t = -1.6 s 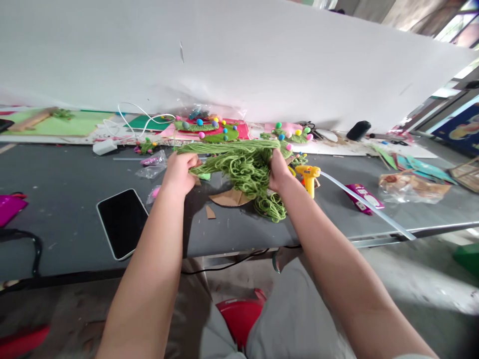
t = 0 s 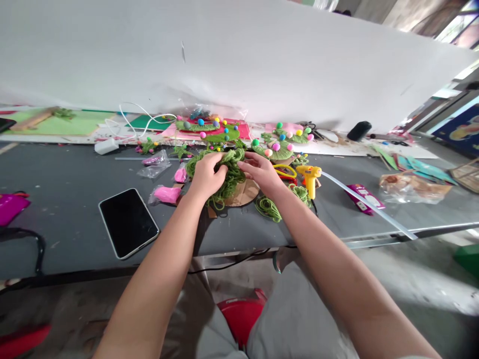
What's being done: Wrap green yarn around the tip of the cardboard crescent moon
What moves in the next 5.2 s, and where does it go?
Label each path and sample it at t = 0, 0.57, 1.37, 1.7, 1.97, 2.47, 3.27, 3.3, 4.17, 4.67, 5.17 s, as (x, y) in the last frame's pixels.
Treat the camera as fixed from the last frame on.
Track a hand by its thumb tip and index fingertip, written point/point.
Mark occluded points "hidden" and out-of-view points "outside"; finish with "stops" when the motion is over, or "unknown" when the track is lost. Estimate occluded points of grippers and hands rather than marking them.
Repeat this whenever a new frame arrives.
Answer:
green yarn bundle: (227, 172) (233, 162) (226, 177) (226, 178) (225, 178) (220, 165) (236, 175) (236, 177) (220, 166) (226, 169) (219, 170)
short green yarn strand: hidden hidden hidden hidden hidden hidden hidden hidden hidden (258, 163) (239, 198)
left hand: (224, 167)/(232, 156) (231, 181)/(237, 164) (234, 178)/(236, 162) (224, 172)/(227, 159) (219, 170)/(224, 160) (194, 140)/(197, 152) (225, 166)/(226, 165) (224, 164)/(227, 162) (198, 162)/(204, 156) (224, 166)/(216, 159) (216, 163)/(214, 165)
right hand: (237, 162)/(239, 156) (264, 148)/(267, 137) (233, 167)/(242, 176) (234, 176)/(232, 169) (243, 174)/(238, 172) (248, 179)/(243, 177) (247, 148)/(249, 158) (244, 149)/(247, 160) (265, 140)/(282, 160) (260, 135)/(262, 155) (235, 163)/(238, 177)

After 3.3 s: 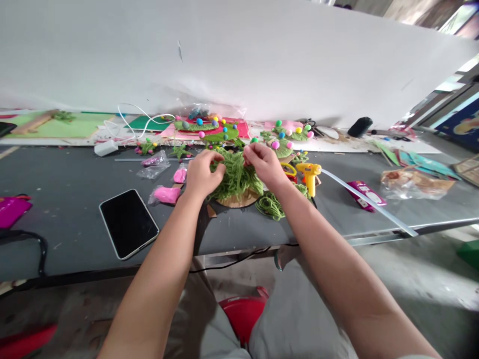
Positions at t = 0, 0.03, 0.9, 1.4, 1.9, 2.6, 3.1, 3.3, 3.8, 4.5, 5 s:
green yarn bundle: (234, 175) (234, 176) (219, 166) (225, 168) (218, 169) (223, 170) (234, 153) (229, 157) (232, 164) (225, 167) (227, 156)
short green yarn strand: hidden hidden hidden (256, 161) (238, 197) (232, 220) stops
left hand: (223, 165)/(224, 164) (223, 163)/(225, 162) (197, 162)/(202, 156) (222, 165)/(214, 158) (214, 162)/(213, 165) (214, 160)/(219, 154) (213, 168)/(218, 156) (199, 161)/(202, 150) (222, 171)/(221, 141) (223, 164)/(222, 163) (205, 166)/(207, 159)
right hand: (245, 146)/(247, 157) (242, 148)/(245, 158) (263, 139)/(280, 158) (256, 133)/(260, 154) (232, 162)/(235, 176) (246, 167)/(242, 149) (262, 131)/(261, 136) (270, 138)/(274, 146) (253, 143)/(258, 155) (231, 174)/(231, 159) (269, 126)/(271, 142)

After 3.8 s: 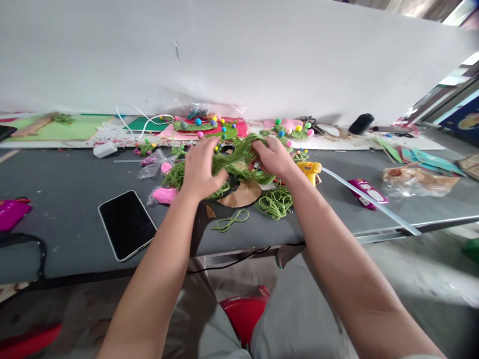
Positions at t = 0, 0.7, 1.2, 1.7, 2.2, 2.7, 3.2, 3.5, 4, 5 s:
green yarn bundle: (231, 164) (224, 166) (226, 156) (227, 159) (215, 168) (214, 169) (216, 172) (221, 170) (225, 172) (225, 169)
left hand: (220, 170)/(219, 141) (221, 163)/(221, 162) (204, 165)/(205, 158) (193, 160)/(198, 153) (192, 158)/(200, 152) (188, 163)/(193, 153) (223, 179)/(228, 155) (217, 176)/(224, 172) (246, 169)/(245, 150) (234, 163)/(234, 166)
right hand: (252, 141)/(256, 153) (229, 174)/(229, 159) (267, 125)/(270, 141) (277, 137)/(281, 142) (238, 178)/(235, 139) (244, 163)/(246, 162) (234, 163)/(236, 169) (265, 129)/(255, 136) (261, 121)/(251, 137) (263, 143)/(262, 158)

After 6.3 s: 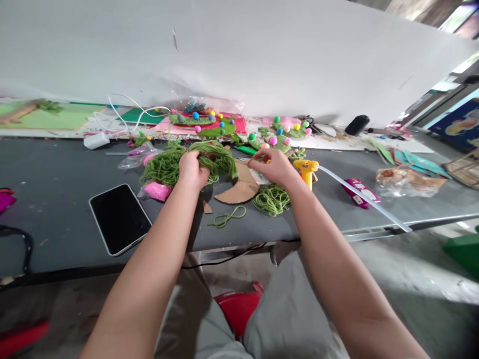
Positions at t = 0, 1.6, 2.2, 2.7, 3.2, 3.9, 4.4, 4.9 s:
green yarn bundle: (206, 161) (211, 163) (222, 155) (241, 149) (227, 154) (215, 169) (235, 149) (234, 149)
left hand: (203, 150)/(202, 138) (200, 148)/(199, 147) (214, 146)/(212, 139) (224, 176)/(221, 161) (205, 146)/(209, 147) (214, 167)/(221, 149) (205, 168)/(206, 160) (187, 154)/(187, 148)
right hand: (252, 163)/(257, 165) (270, 140)/(276, 149) (243, 151)/(241, 152) (286, 113)/(282, 114) (255, 145)/(258, 145) (237, 173)/(227, 166) (267, 134)/(262, 126) unknown

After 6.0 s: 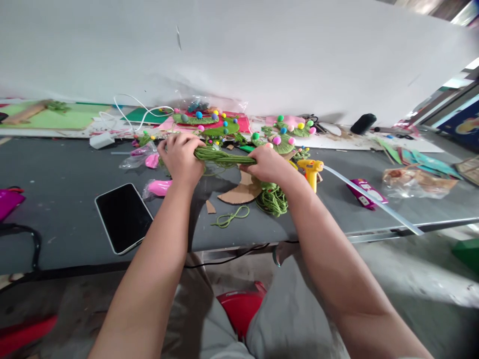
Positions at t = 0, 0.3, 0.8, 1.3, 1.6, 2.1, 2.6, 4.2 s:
green yarn bundle: (226, 159) (231, 149) (232, 172) (219, 167) (221, 154) (231, 160) (231, 147) (231, 186)
red and yellow scissors: (292, 166) (292, 166) (292, 166) (292, 166) (292, 166) (292, 166) (292, 166) (274, 133)
left hand: (200, 150)/(206, 149) (196, 151)/(199, 143) (208, 171)/(212, 162) (201, 156)/(210, 150) (191, 158)/(195, 151) (233, 178)/(225, 135) (190, 158)/(196, 154) (189, 160)/(194, 154)
right hand: (246, 168)/(250, 171) (267, 152)/(261, 151) (254, 177)/(250, 151) (233, 178)/(228, 173) (248, 161)/(240, 158) (245, 162)/(240, 160) (271, 148)/(260, 138) (261, 141)/(277, 147)

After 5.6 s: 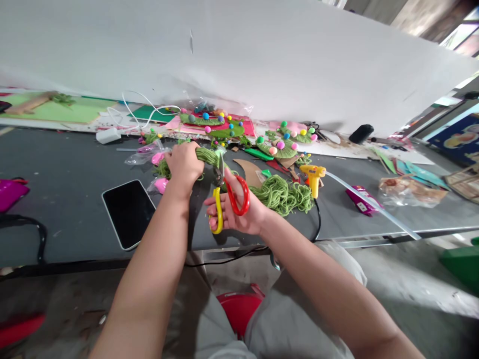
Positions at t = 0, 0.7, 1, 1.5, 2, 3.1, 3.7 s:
green yarn bundle: (243, 184) (241, 186) (240, 186) (245, 186) (248, 186) (218, 171) (174, 136)
red and yellow scissors: (225, 192) (225, 196) (224, 212) (225, 195) (227, 187) (234, 190) (230, 192)
left hand: (197, 159)/(201, 153) (200, 161)/(201, 153) (198, 160)/(198, 152) (203, 159)/(202, 156) (204, 164)/(205, 161) (200, 160)/(200, 151) (159, 134)/(161, 134)
right hand: (229, 169)/(209, 203) (228, 176)/(209, 208) (228, 187)/(205, 229) (227, 173)/(202, 206) (227, 164)/(207, 196) (228, 167)/(224, 193) (231, 164)/(214, 203)

